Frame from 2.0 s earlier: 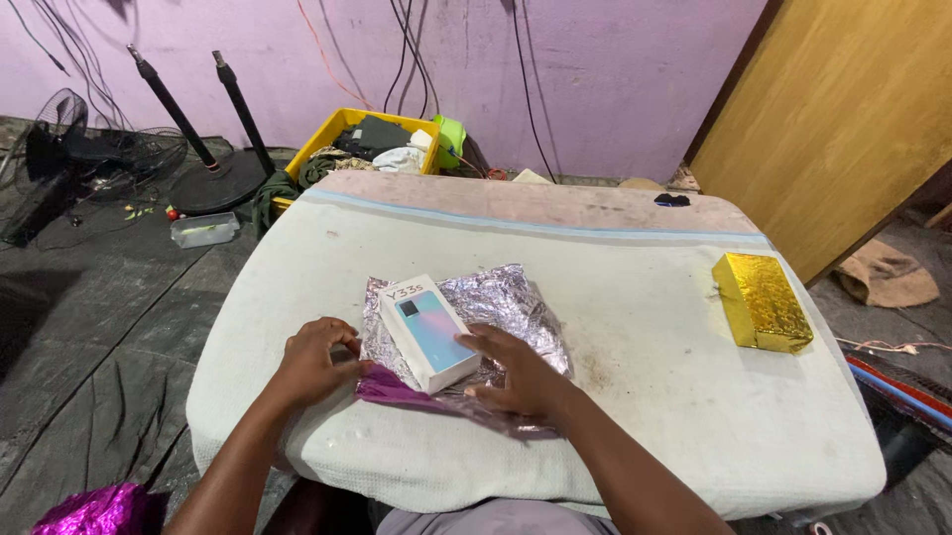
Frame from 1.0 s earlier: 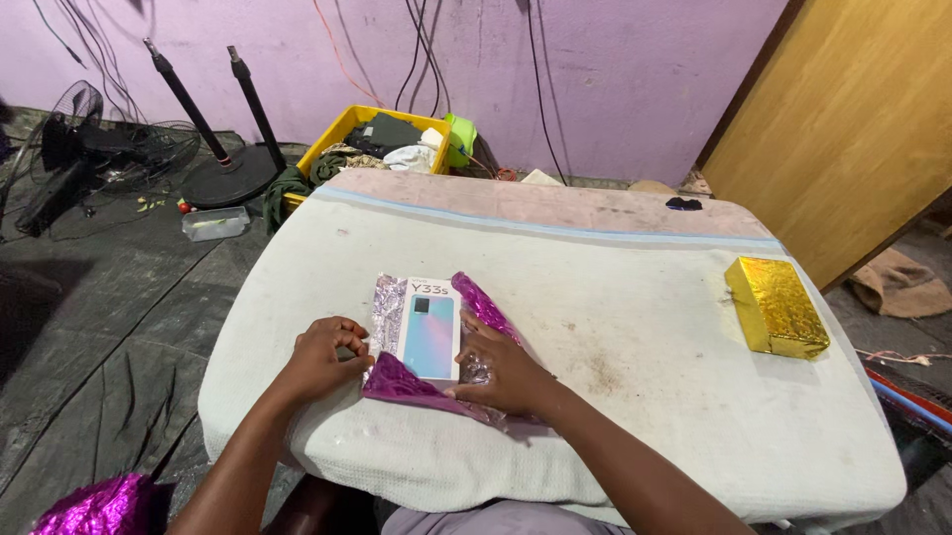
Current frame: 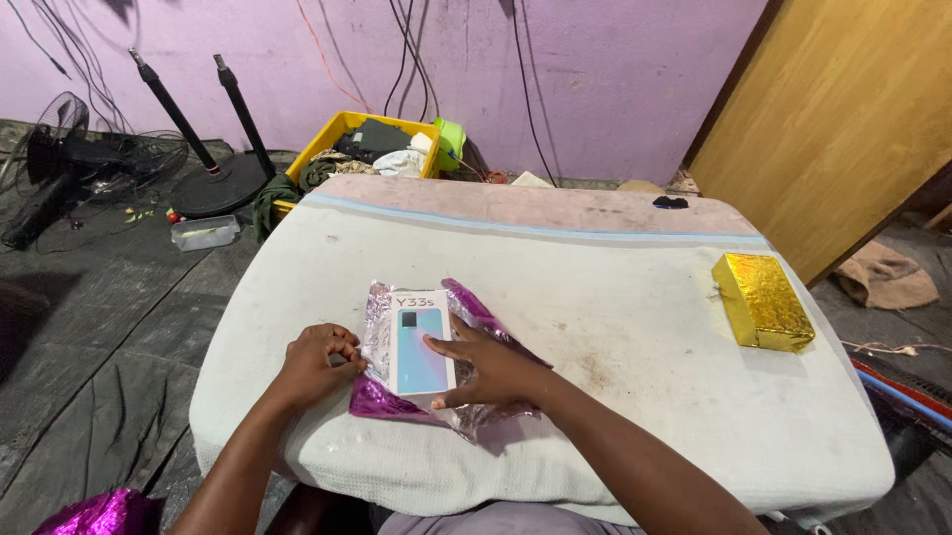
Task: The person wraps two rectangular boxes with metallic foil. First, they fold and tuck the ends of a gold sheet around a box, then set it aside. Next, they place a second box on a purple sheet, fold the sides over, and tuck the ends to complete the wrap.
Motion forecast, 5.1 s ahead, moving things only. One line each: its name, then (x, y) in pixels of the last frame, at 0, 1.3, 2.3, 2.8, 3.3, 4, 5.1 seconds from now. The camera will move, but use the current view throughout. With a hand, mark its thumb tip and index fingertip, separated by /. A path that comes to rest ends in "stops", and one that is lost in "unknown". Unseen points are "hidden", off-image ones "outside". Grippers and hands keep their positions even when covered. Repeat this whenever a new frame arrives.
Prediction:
white and blue Y33s phone box: (421, 349) (400, 368) (408, 373) (411, 372) stops
purple metallic foil sheet: (446, 364) (435, 371) (436, 378) (438, 375) (437, 375) (439, 374) (462, 376)
left hand: (365, 368)/(352, 373) (361, 350)/(353, 363) (366, 357)/(362, 344) (383, 352)/(375, 336) (396, 367)/(400, 334) (413, 405)/(394, 358) (422, 378)/(374, 358)
right hand: (437, 413)/(423, 340) (397, 424)/(407, 355) (405, 429)/(417, 363) (409, 427)/(423, 363) (408, 431)/(424, 367) (410, 433)/(421, 368) (523, 392)/(547, 306)

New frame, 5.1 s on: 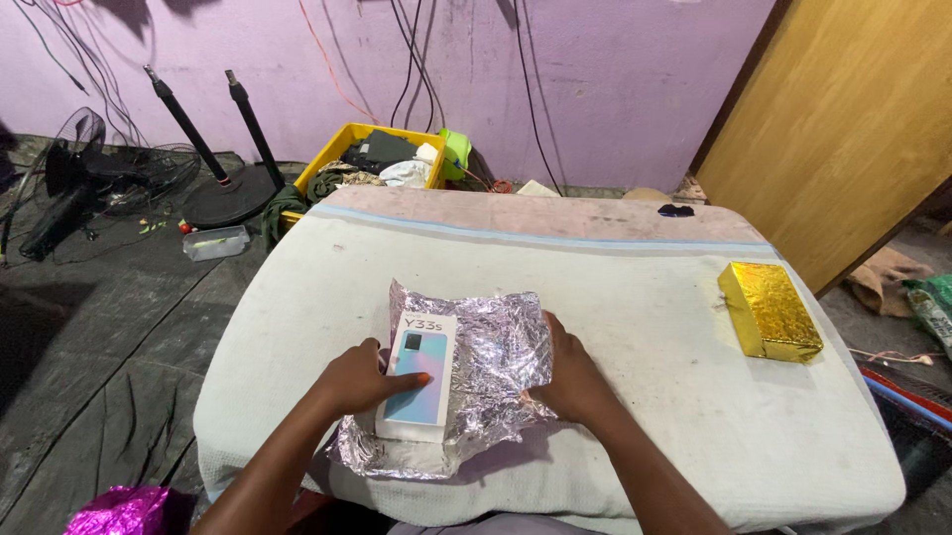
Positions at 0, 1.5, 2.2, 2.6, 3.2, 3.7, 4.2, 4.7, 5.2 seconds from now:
white and blue Y33s phone box: (418, 374) (478, 331) (483, 332) (477, 335) (484, 339) (494, 370) hidden hidden hidden
purple metallic foil sheet: (464, 380) (474, 341) (474, 337) (474, 325) (479, 346) (490, 352) (489, 367) stops
left hand: (424, 382)/(377, 362) (453, 363)/(481, 296) (452, 342)/(471, 291) (445, 340)/(466, 280) (458, 354)/(465, 288) (463, 344)/(473, 307) (470, 405)/(482, 356) (461, 401)/(482, 364) (454, 392)/(479, 364)
right hand: (525, 396)/(549, 310) (495, 469)/(496, 423) (504, 412)/(492, 373) (494, 374)/(480, 349) (505, 421)/(502, 421) (501, 432)/(498, 426) (508, 439)/(496, 419) (500, 436)/(492, 416) (485, 440)/(490, 431)

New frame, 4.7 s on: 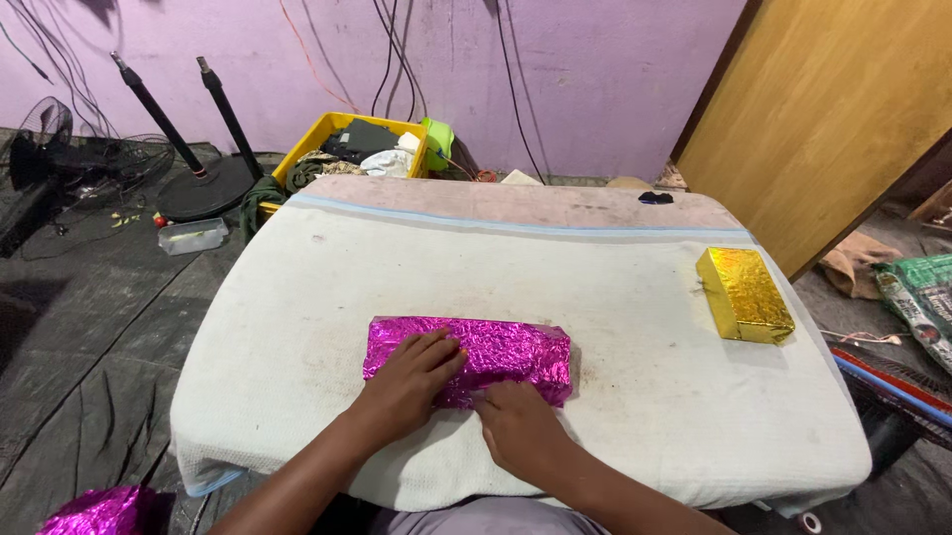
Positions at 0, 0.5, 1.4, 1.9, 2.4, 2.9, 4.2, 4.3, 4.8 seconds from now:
left hand: (445, 389)/(465, 351) (437, 381)/(462, 352) (450, 400)/(461, 353) (457, 380)/(462, 350) (457, 378)/(461, 350) (441, 371)/(453, 335) (405, 417)/(419, 387) (401, 409)/(396, 385) (392, 367)/(376, 364)
right hand: (484, 423)/(476, 403) (469, 427)/(474, 418) (461, 403)/(465, 390) (469, 393)/(466, 370) (484, 383)/(473, 351) (484, 382)/(476, 348) (460, 386)/(471, 347) (462, 383)/(472, 346) (457, 390)/(457, 340)

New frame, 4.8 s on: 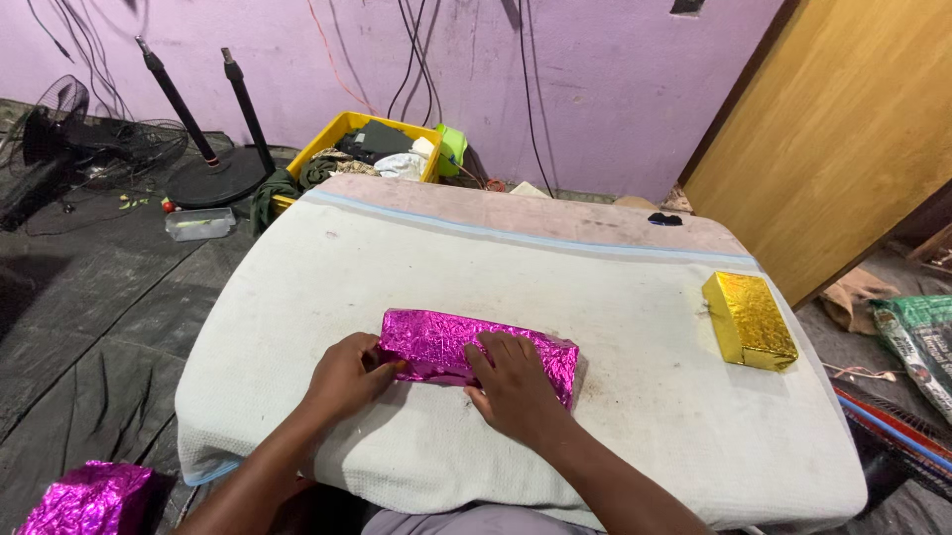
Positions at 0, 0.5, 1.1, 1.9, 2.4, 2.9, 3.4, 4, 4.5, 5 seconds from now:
purple metallic foil sheet: (476, 354) (466, 358) (505, 379) (506, 406) (501, 390) (489, 389) (470, 374) (450, 353) (404, 381) (400, 381)
left hand: (401, 368)/(384, 363) (370, 344)/(363, 343) (444, 374)/(441, 327) (454, 412)/(461, 384) (442, 399)/(425, 389) (433, 369)/(426, 362) (464, 389)/(452, 345) (443, 409)/(416, 324) (394, 425)/(417, 339) (467, 430)/(473, 370)
right hand: (464, 395)/(468, 345) (461, 376)/(458, 307) (514, 360)/(472, 331) (498, 398)/(470, 363) (499, 382)/(476, 344) (485, 385)/(481, 332) (467, 393)/(498, 310) (515, 359)/(535, 298) (524, 383)/(523, 328) (509, 426)/(489, 353)

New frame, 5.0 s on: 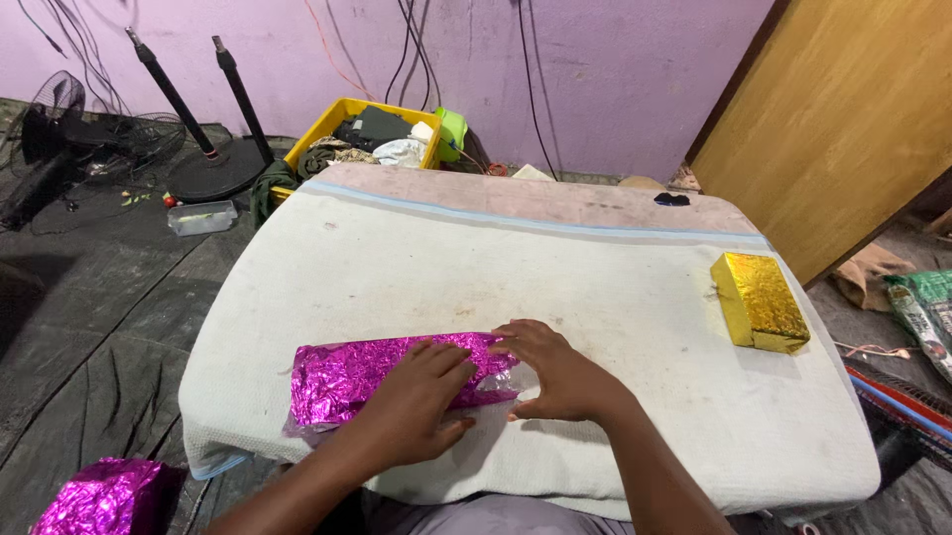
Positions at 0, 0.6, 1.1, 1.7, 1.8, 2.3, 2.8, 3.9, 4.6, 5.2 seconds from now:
purple metallic foil sheet: (399, 379) (395, 383) (394, 382) (394, 382) (393, 379) (395, 380) (396, 380) (406, 376) (423, 338) (435, 359)
left hand: (467, 427)/(472, 365) (482, 399)/(478, 371) (488, 391)/(483, 347) (490, 382)/(484, 335) (489, 383)/(486, 342) (493, 407)/(488, 354) (493, 402)/(490, 380) (437, 429)/(437, 329) (408, 314)/(417, 298) (437, 324)/(423, 328)
right hand: (510, 421)/(489, 348) (499, 384)/(490, 354) (502, 370)/(495, 361) (505, 379)/(501, 374) (504, 384)/(499, 379) (505, 391)/(495, 386) (512, 399)/(500, 391) (521, 375)/(512, 328) (509, 365)/(504, 314) (466, 423)/(467, 362)

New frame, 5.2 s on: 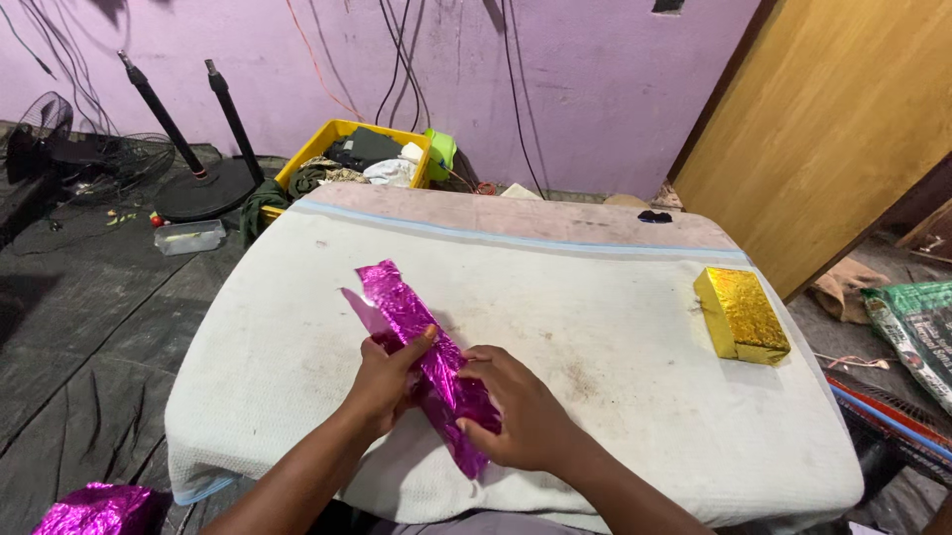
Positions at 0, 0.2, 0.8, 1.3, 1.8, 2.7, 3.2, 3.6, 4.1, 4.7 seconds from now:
purple metallic foil sheet: (430, 366) (438, 365) (447, 367) (454, 370) (465, 365) (477, 339) (482, 343) (479, 344) (470, 347) (478, 342)
left hand: (433, 331)/(418, 336) (444, 353)/(387, 323) (450, 371)/(408, 340) (450, 376)/(410, 346) (464, 377)/(431, 334) (474, 405)/(453, 332) (480, 414)/(492, 381) (471, 403)/(481, 384) (432, 384)/(447, 342) (467, 406)/(441, 331)
right hand: (461, 429)/(462, 369) (473, 403)/(473, 370) (480, 380)/(487, 386) (495, 387)/(501, 394) (514, 383)/(515, 384) (503, 375)/(509, 341) (536, 375)/(515, 349) (528, 386)/(491, 344) (502, 393)/(481, 350) (471, 388)/(494, 346)

